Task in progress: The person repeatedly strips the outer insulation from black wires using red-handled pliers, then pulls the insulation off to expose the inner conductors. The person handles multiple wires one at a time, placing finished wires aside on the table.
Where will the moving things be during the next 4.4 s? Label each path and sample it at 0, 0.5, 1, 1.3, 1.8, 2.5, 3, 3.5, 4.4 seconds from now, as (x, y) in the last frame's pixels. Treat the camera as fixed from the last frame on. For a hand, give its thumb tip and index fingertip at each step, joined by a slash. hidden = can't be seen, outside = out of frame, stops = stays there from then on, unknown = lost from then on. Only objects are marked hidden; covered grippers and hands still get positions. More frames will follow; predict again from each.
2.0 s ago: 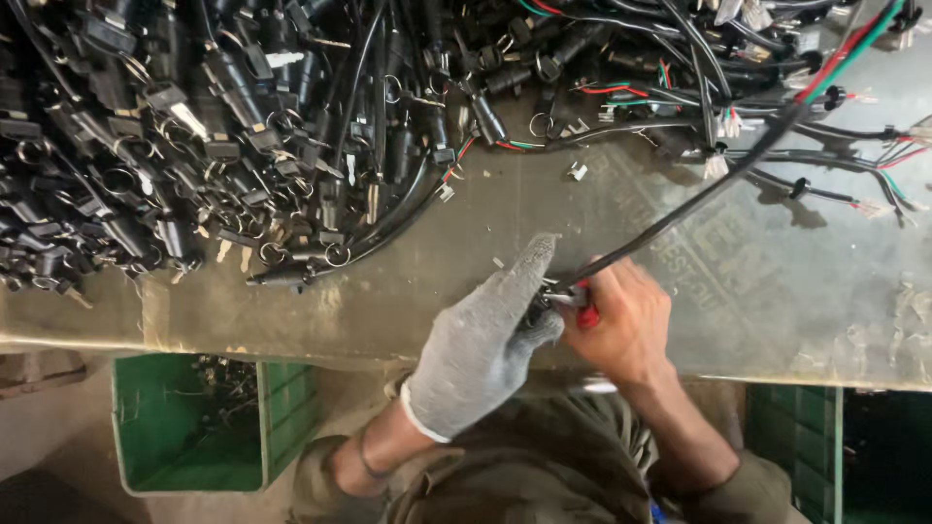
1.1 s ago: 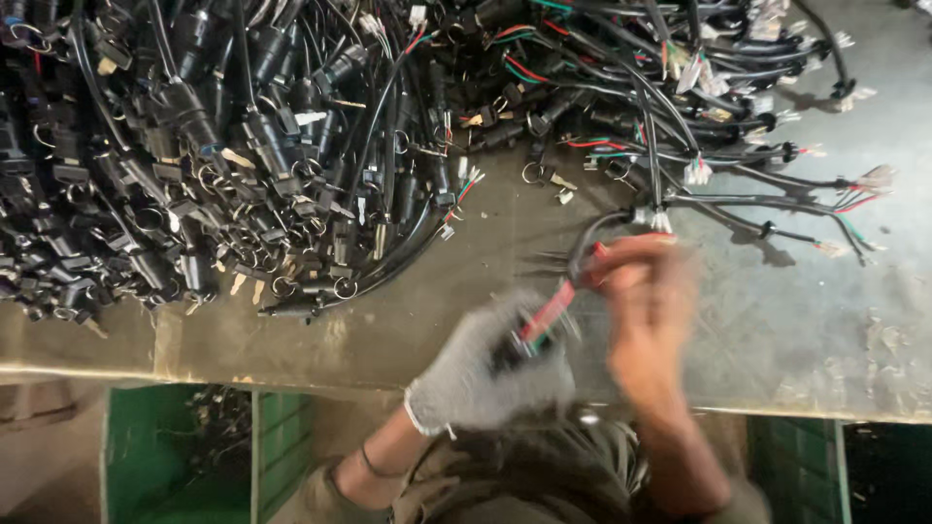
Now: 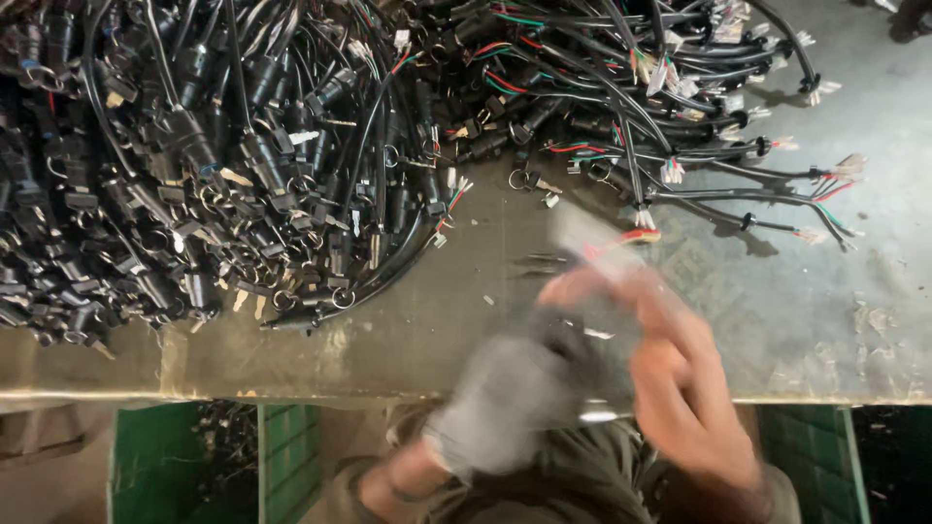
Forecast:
red-handled pliers: (604, 253) (604, 253) (604, 253) (604, 253) (604, 253) (604, 253) (604, 253) (604, 253) (546, 315)
black cable with key switch: (582, 327) (584, 280) (449, 322) (410, 307) (421, 281) (463, 248) (457, 365) (482, 211) (625, 255)
left hand: (555, 376)/(560, 372) (542, 313)/(548, 296) (513, 339)/(513, 306) (533, 348)/(504, 271) (527, 349)/(519, 316) (537, 349)/(525, 288) (526, 405)/(536, 382) (513, 309)/(521, 272) (507, 336)/(519, 296)
right hand: (627, 329)/(586, 306) (697, 319)/(697, 289) (552, 328)/(553, 292) (560, 335)/(544, 307) (539, 356)/(534, 317) (557, 345)/(544, 354) (554, 398)/(510, 359) (533, 302)/(538, 276) (544, 333)/(543, 304)

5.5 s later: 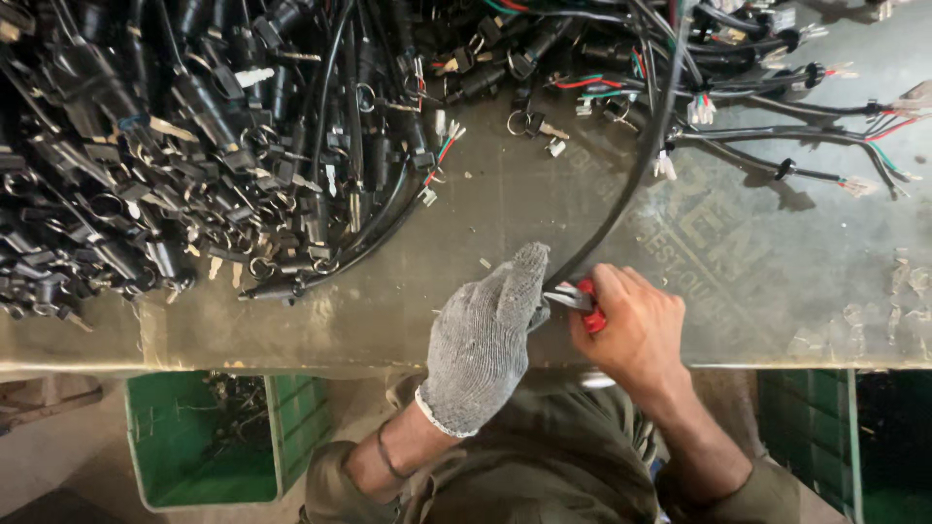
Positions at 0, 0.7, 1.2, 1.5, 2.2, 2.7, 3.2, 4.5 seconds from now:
red-handled pliers: (587, 303) (580, 303) (620, 225) stops
black cable with key switch: (638, 178) (667, 219) hidden hidden hidden hidden hidden hidden
black cable with key switch: hidden hidden hidden hidden (621, 236) (601, 204) (509, 266) (455, 241)
left hand: (534, 312)/(537, 251) (534, 341)/(543, 255) (215, 115)/outside (469, 199)/(441, 128) (573, 294)/(569, 235) (553, 295)/(560, 268) (456, 250)/(496, 220) (505, 255)/(502, 225)
right hand: (579, 304)/(598, 290) (553, 308)/(560, 274) (569, 159)/(617, 85) unknown

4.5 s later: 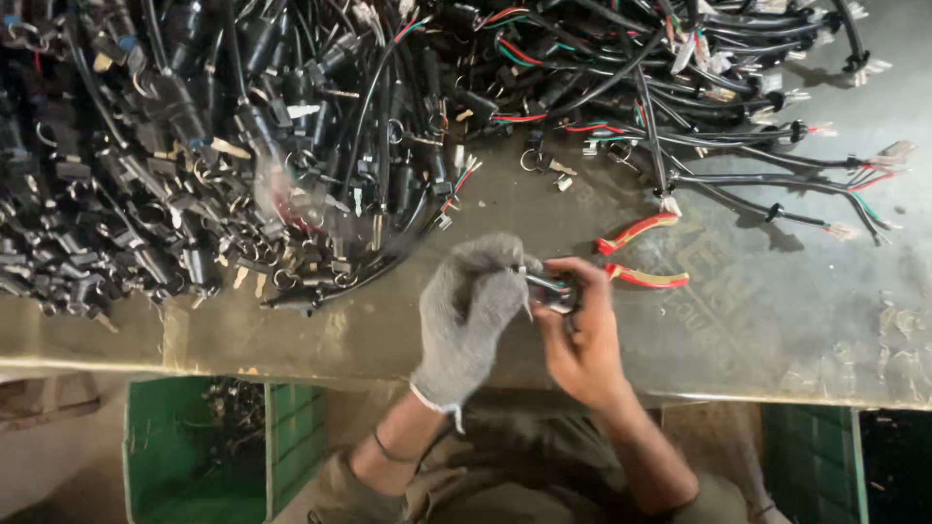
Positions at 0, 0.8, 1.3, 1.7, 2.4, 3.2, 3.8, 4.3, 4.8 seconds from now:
red-handled pliers: (620, 259) (620, 259) (620, 259) (620, 259) (620, 259) (582, 319) (573, 327) (579, 340) (574, 344)
black cable with key switch: (466, 266) (424, 305) (426, 302) (416, 319) (454, 189) (622, 220) (587, 216) (611, 215) (655, 217)
left hand: (512, 281)/(510, 254) (550, 335)/(538, 299) (554, 340)/(544, 286) (541, 361)/(555, 316) (507, 291)/(521, 268) (574, 370)/(547, 261) (544, 348)/(526, 276) (547, 355)/(535, 292) (528, 342)/(536, 292)
right hand: (541, 307)/(563, 264) (562, 326)/(560, 290) (563, 324)/(544, 314) (541, 346)/(515, 330) (534, 333)/(568, 262) (552, 309)/(571, 292) (557, 332)/(565, 299) (567, 351)/(570, 320) (550, 347)/(565, 319)

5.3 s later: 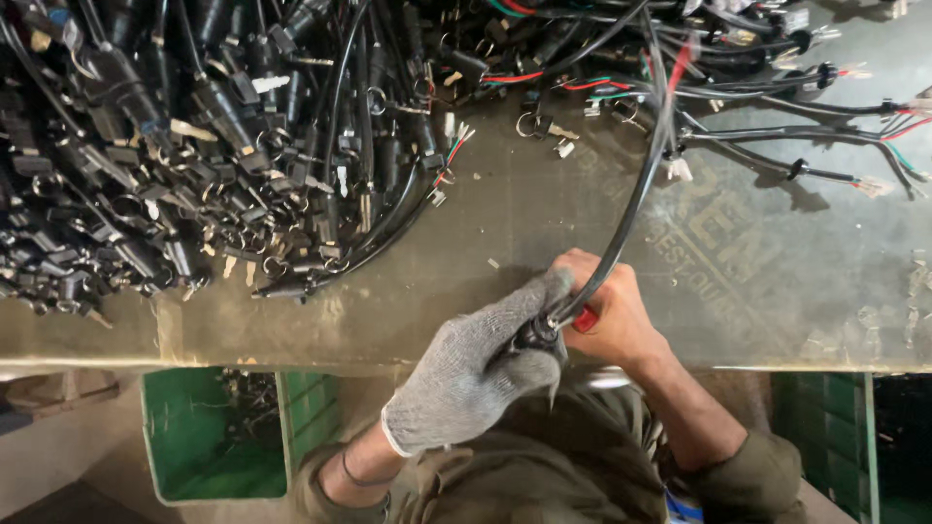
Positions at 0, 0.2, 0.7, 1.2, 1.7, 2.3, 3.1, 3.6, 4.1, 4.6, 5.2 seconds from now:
red-handled pliers: (582, 314) (565, 276) (621, 240) stops
black cable with key switch: (638, 196) (601, 160) hidden hidden hidden hidden hidden hidden hidden hidden hidden
black cable with key switch: hidden hidden (576, 37) (572, 245) (538, 303) (717, 406) (481, 291) (449, 263) (432, 311) (477, 182) (549, 141)
left hand: (546, 360)/(544, 277) (494, 308)/(478, 247) (421, 170)/(374, 80) (564, 355)/(565, 330) (497, 283)/(521, 284) (659, 427)/(677, 414) (542, 293)/(524, 252) (566, 305)/(560, 261) (565, 331)/(576, 289) (557, 293)/(569, 277) (520, 282)/(536, 260)
right hand: (548, 315)/(560, 290) (531, 285)/(565, 259) (544, 95)/(532, 71) (600, 242)/(571, 229) (556, 337)/(560, 324) (855, 400)/(840, 347) (577, 288)/(569, 256) (580, 298)/(574, 265) (571, 310)/(553, 293) (559, 301)/(546, 278) (607, 265)/(631, 222)

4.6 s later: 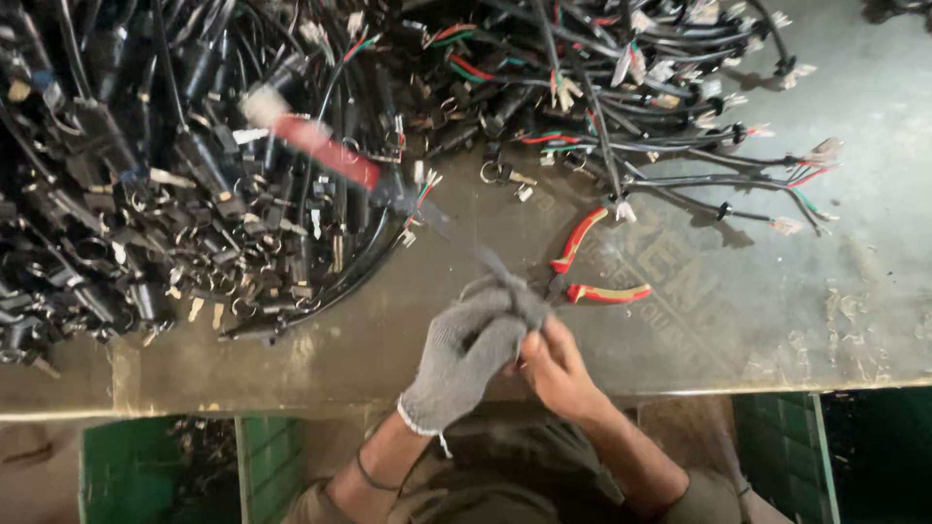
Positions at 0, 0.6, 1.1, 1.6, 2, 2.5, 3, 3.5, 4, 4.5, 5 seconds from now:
red-handled pliers: (580, 277) (579, 271) (549, 328) (541, 332) (550, 339) (543, 341) (526, 299) (550, 260) stops
black cable with key switch: (444, 226) (506, 190) (565, 214) (538, 210) (593, 214) (588, 223) (549, 177) hidden hidden hidden hidden
black cable with key switch: hidden hidden hidden hidden hidden hidden hidden (588, 97) (532, 243) (475, 345) (476, 322)
left hand: (520, 328)/(531, 314) (485, 319)/(499, 298) (492, 346)/(501, 307) (517, 361)/(490, 286) (497, 349)/(491, 298) (507, 383)/(507, 304) (466, 330)/(446, 266) (380, 260)/(342, 182) (502, 322)/(502, 302) (494, 307)/(519, 312) (498, 332)/(519, 325)
right hand: (525, 337)/(513, 315) (567, 301)/(587, 262) (530, 333)/(533, 303) (528, 343)/(534, 310) (531, 341)/(554, 324) (509, 328)/(527, 315) (513, 314)/(533, 284) (556, 124)/(564, 122) (566, 251)/(581, 240) (500, 389)/(476, 379) (534, 362)/(557, 328)

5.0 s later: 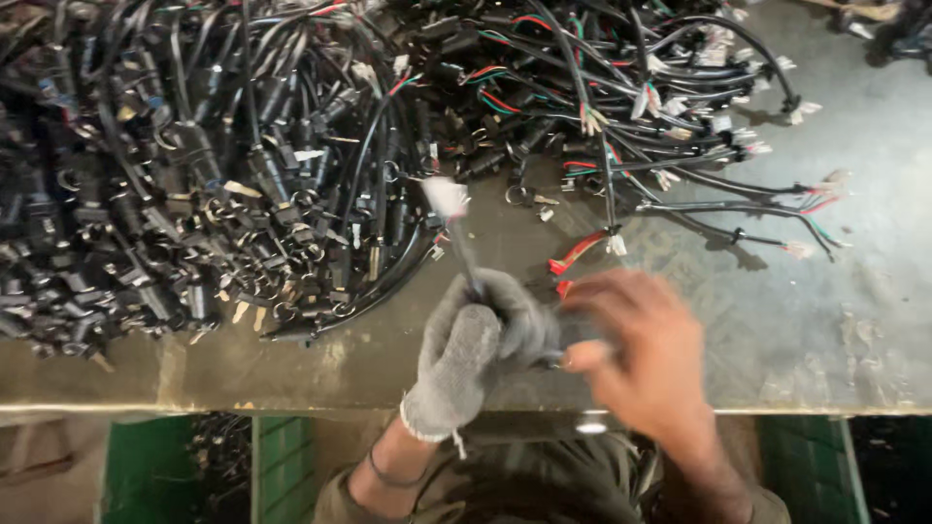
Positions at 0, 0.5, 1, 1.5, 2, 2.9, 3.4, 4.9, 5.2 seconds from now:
red-handled pliers: (569, 274) (569, 274) (569, 274) (569, 274) (569, 274) (569, 274) (565, 280) (568, 338) (565, 345)
black cable with key switch: (502, 327) (661, 400) (462, 311) (436, 343) (445, 293) (432, 327) (471, 196) (587, 236) (580, 232)
left hand: (523, 336)/(543, 330) (604, 424)/(609, 401) (525, 321)/(518, 295) (556, 352)/(539, 331) (548, 345)/(538, 314) (556, 378)/(563, 362) (489, 307)/(499, 283) (543, 382)/(522, 298) (548, 374)/(524, 301)
right hand: (556, 367)/(577, 338) (900, 305)/(826, 360) (540, 341)/(539, 308) (573, 345)/(558, 310) (567, 351)/(556, 319) (563, 379)/(535, 353) (542, 330)/(564, 259) (544, 349)/(556, 324) (548, 357)/(559, 324)

